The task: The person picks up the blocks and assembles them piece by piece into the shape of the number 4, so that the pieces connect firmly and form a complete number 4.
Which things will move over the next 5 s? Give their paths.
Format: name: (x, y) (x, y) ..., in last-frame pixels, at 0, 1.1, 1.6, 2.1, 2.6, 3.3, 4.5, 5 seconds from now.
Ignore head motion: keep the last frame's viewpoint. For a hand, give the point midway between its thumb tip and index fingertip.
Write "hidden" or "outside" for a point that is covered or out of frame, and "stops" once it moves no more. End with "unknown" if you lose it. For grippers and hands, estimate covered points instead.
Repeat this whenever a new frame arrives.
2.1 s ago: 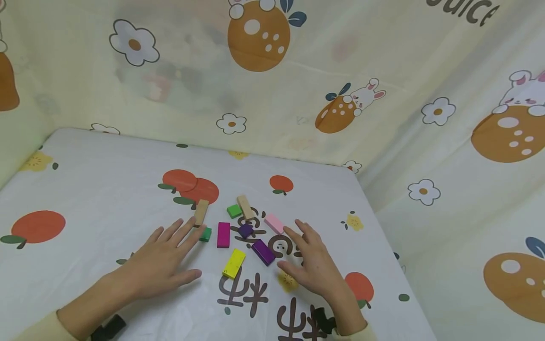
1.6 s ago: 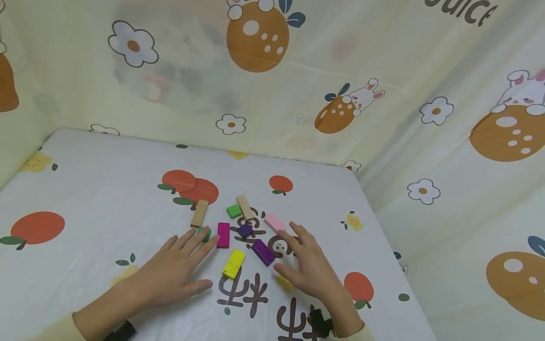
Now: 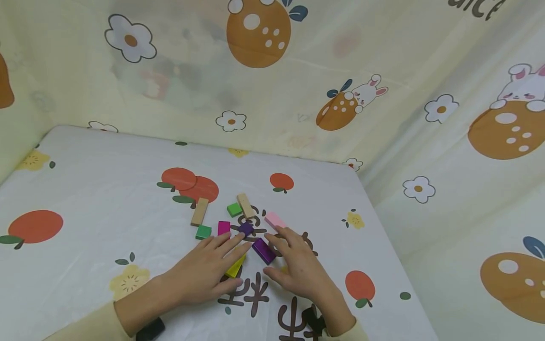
yellow rectangular block: (236, 265) (236, 265) (237, 263) (237, 270) (236, 281) (236, 287) stops
left hand: (257, 261) (252, 267) (252, 266) (250, 272) (250, 284) (250, 290) stops

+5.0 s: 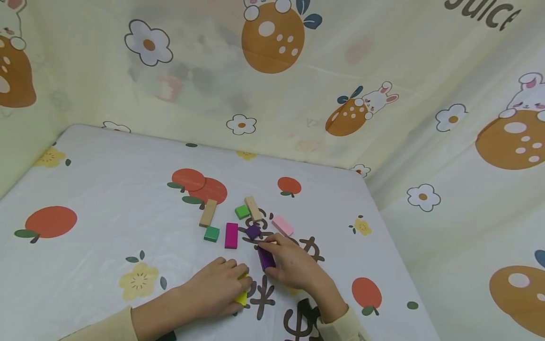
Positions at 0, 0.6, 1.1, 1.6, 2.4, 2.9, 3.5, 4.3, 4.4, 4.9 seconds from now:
long purple block: (267, 258) (259, 252) (251, 251) (247, 254) (245, 259) stops
right hand: (271, 254) (263, 248) (255, 248) (252, 251) (250, 257) stops

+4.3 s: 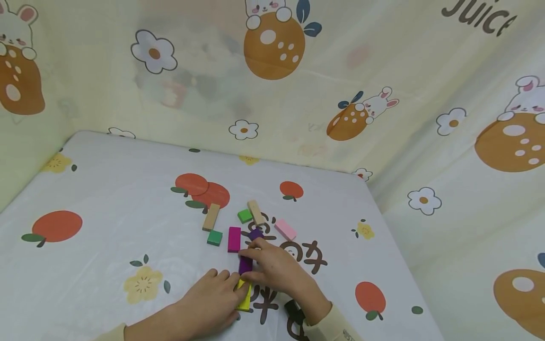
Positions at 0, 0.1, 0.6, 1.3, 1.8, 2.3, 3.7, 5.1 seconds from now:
right hand: (250, 263) (250, 263) (251, 263) (252, 262) (253, 262) (254, 260) (260, 238) (256, 240)

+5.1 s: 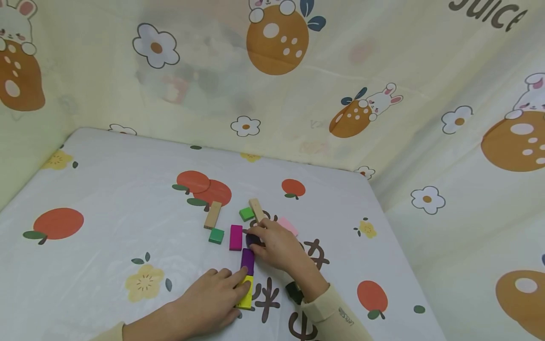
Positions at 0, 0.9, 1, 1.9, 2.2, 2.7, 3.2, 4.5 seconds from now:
right hand: (258, 238) (255, 239) (255, 239) (254, 239) (255, 239) (255, 239) (264, 238) (288, 223)

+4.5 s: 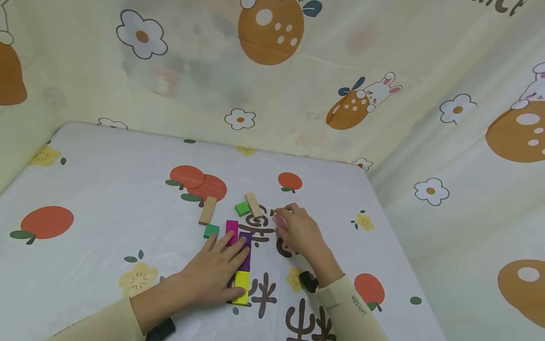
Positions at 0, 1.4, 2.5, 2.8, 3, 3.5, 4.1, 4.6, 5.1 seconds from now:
light pink block: (281, 222) (272, 229) (262, 240) stops
right hand: (284, 218) (276, 226) (267, 236) (267, 237) (266, 237) (265, 238) (261, 252) (260, 259) (257, 269)

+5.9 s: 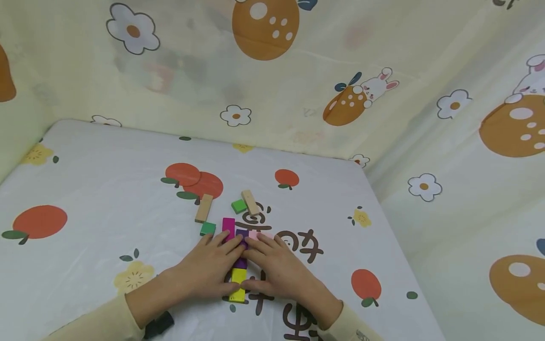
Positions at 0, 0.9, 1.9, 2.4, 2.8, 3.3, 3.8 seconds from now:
magenta block: (228, 229) (231, 231) (231, 226) (230, 222) stops
left hand: (254, 264) (244, 234) (245, 234) (243, 232) (242, 229) (244, 227) (247, 227)

